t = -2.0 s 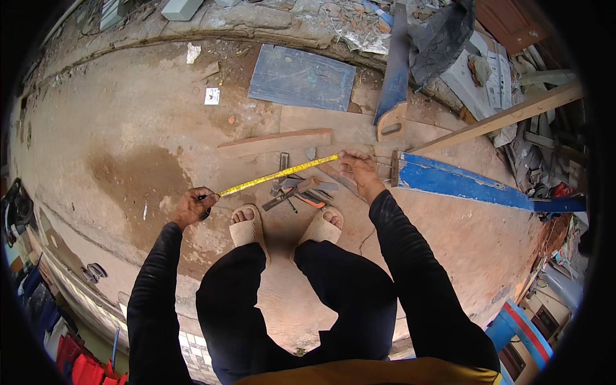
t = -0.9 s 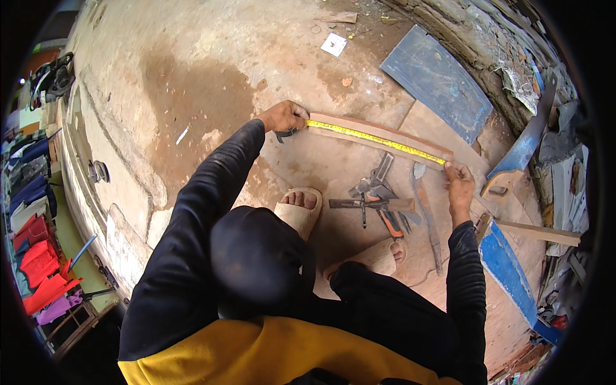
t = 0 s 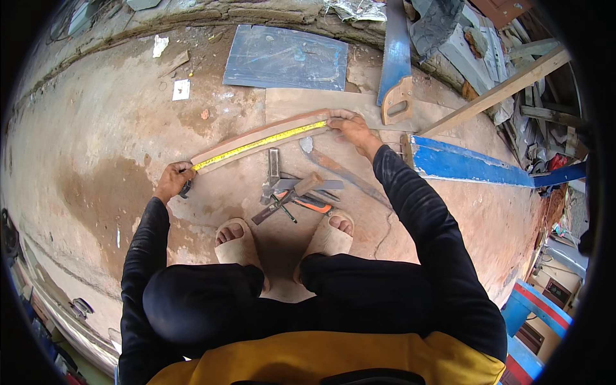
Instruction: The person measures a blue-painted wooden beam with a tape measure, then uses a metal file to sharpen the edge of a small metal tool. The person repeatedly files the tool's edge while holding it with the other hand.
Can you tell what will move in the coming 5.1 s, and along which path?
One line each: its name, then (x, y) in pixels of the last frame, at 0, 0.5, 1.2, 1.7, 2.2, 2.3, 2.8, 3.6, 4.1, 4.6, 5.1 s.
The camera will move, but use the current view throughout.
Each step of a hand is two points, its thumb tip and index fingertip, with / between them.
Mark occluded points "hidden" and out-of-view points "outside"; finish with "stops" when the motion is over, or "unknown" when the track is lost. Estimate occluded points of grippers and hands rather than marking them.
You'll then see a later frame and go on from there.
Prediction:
tape measure with yellow tape: (186, 184) (186, 184) (180, 203) (163, 206) (161, 212) stops
short brown wooden plank: (260, 138) (260, 136) (263, 138) (302, 97) (256, 128) (237, 134) (203, 71) (325, 55) (312, 55) (317, 52) (329, 76)
long rusty machete: (350, 177) (350, 177) (350, 177) (350, 177) (348, 175) (348, 175) (346, 174) (403, 105) (371, 99) (376, 99) (355, 82)
left hand: (193, 173)/(195, 172) (192, 172)/(193, 174) (194, 199)/(188, 198) (157, 195)/(152, 199) (138, 130)/(145, 110) (131, 113)/(128, 103) (162, 55)/(152, 30) (335, 34)/outside (298, 44)/outside (324, 33)/(287, 10) (336, 55)/(317, 19)
right hand: (329, 123)/(326, 118) (333, 120)/(329, 121) (329, 113)/(320, 112) (390, 110)/(378, 101) (361, 147)/(343, 134) (342, 162)/(328, 150) (380, 208)/(385, 195) (388, 199)/(386, 207) (368, 171)/(359, 178) (363, 174)/(358, 175) (366, 168)/(366, 166)

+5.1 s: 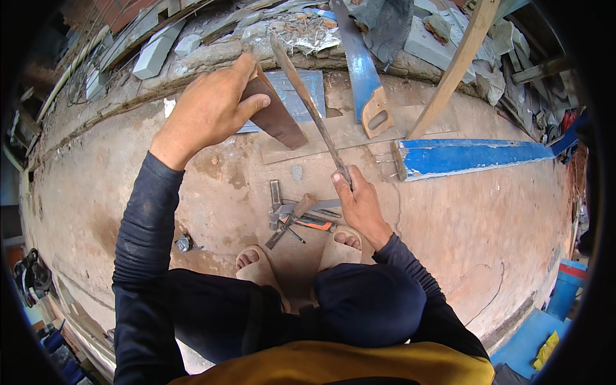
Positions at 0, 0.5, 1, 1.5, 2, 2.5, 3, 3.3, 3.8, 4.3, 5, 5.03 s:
short brown wooden plank: (272, 111) (256, 121) (260, 124) (265, 128) (261, 128) (261, 124) (265, 129) stops
long rusty machete: (311, 108) (321, 92) (293, 109) (294, 129) (315, 118) (325, 68) (350, 86) (324, 92) (329, 105) (304, 141) (307, 123) (305, 138)
left hand: (267, 95)/(248, 74) (238, 117)/(219, 100) (246, 125)/(227, 108) (255, 131)/(234, 114) (247, 129)/(226, 114) (248, 122)/(226, 108) (250, 133)/(228, 117) (250, 129)/(227, 116) (249, 128)/(229, 113) (249, 135)/(225, 126) stops
right hand: (339, 177)/(344, 178) (331, 170)/(336, 170) (325, 169)/(333, 173) (323, 174)/(334, 180) (338, 182)/(347, 193) (329, 168)/(338, 176) (330, 172)/(336, 179) (332, 174)/(340, 182) (334, 179)/(337, 190) (326, 173)/(338, 190) (348, 171)/(346, 188) (338, 170)/(343, 190)

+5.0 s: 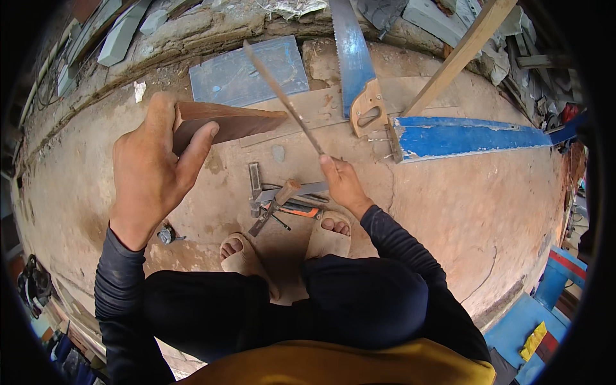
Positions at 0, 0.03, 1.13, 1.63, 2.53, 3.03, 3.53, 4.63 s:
long rusty machete: (286, 100) (285, 117) (327, 85) (293, 120) (284, 108) (323, 84) (299, 124) (300, 126)
left hand: (207, 128)/(175, 120) (209, 127)/(177, 119) (209, 126)/(179, 114) (218, 134)/(186, 121) (208, 129)/(178, 114) (211, 137)/(182, 122) (209, 129)/(177, 116) (186, 114)/(157, 104)
right hand: (336, 157)/(334, 173) (325, 154)/(331, 175) (332, 152)/(334, 167) (323, 153)/(332, 174) (323, 154)/(329, 171) (335, 164)/(334, 176) (326, 157)/(334, 177) (326, 159)/(331, 176)

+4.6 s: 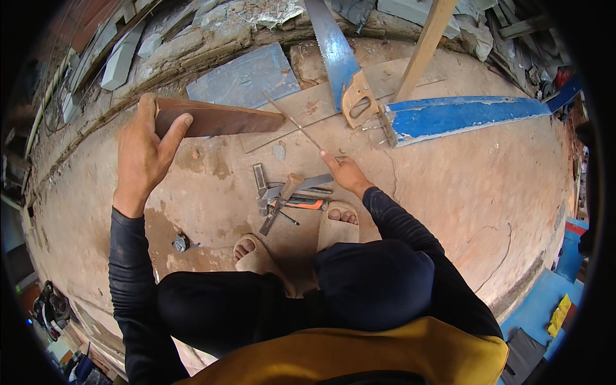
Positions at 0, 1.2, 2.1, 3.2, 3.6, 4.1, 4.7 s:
short brown wooden plank: (219, 118) (248, 150) (248, 156) (203, 146) (205, 149) (218, 152) (196, 141)
long rusty machete: (296, 125) (295, 103) (295, 123) (306, 101) (269, 123) (223, 145) (289, 102)
left hand: (188, 117)/(163, 111) (233, 197)/(223, 173) (228, 211)/(216, 180) (149, 166)/(150, 162) (162, 170)/(156, 162) (183, 180)/(168, 166) (148, 151)/(147, 153)
right hand: (324, 152)/(332, 169) (336, 164)/(341, 177) (322, 151)/(335, 173) (309, 145)/(308, 160) (300, 154)/(313, 164) (295, 168)/(307, 175) (316, 141)/(318, 166)

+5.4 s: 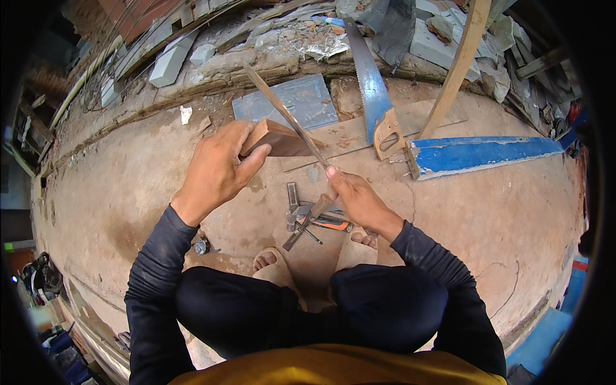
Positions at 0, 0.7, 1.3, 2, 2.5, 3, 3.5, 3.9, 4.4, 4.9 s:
short brown wooden plank: (284, 141) (287, 143) (279, 129) (283, 127) (285, 134) (281, 124) (282, 126) (271, 133) (279, 164) (274, 163)
long rusty machete: (290, 118) (291, 121) (334, 102) (319, 106) (301, 116) (309, 120) (311, 103) (322, 145) (292, 145) (301, 139)
left hand: (266, 153)/(256, 132) (272, 155)/(261, 134) (263, 131)/(249, 111) (263, 136)/(252, 114) (260, 143)/(250, 123) (263, 127)/(247, 111) (261, 128)/(247, 112) (242, 135)/(229, 120) (246, 187)/(238, 168) (242, 184)/(232, 167)
right hand: (329, 171)/(334, 195) (346, 170)/(347, 201) (364, 166)/(355, 188) (347, 161)/(348, 189) (335, 162)/(340, 189) (339, 163)/(342, 189) (343, 160)/(347, 185) (345, 175)/(347, 196) (321, 186)/(327, 201) (321, 173)/(329, 195)

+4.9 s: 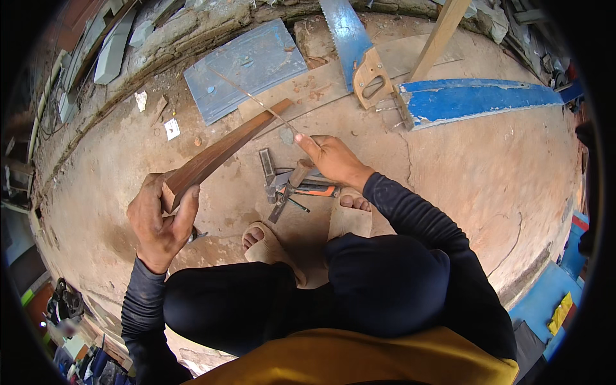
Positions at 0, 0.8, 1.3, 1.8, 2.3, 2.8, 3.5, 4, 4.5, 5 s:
short brown wooden plank: (223, 150) (197, 122) (201, 72) (235, 41) (251, 49) (250, 51) (250, 53) (258, 44) (263, 5) (288, 20)
long rusty machete: (260, 104) (340, 101) (354, 57) (333, 10) outside outside (262, 13) (285, 28) (325, 32) (338, 18)
left hand: (191, 186)/(173, 172) (142, 151)/(122, 123) (167, 80)/(147, 72) (208, 10)/(198, 7) (234, 29)/(218, 24) (235, 33)/(220, 28) (229, 33)/(219, 24) (191, 10)/(192, 7) (226, 34)/(240, 53) (258, 35)/(258, 52)
right hand: (290, 143)/(306, 163) (361, 142)/(359, 164) (374, 119)/(360, 134) (379, 107)/(349, 115) (339, 60)/(322, 95) (337, 31)/(315, 83) (311, 52)/(310, 96) (309, 59)/(310, 92) (354, 27)/(314, 92) (367, 27)/(352, 80)

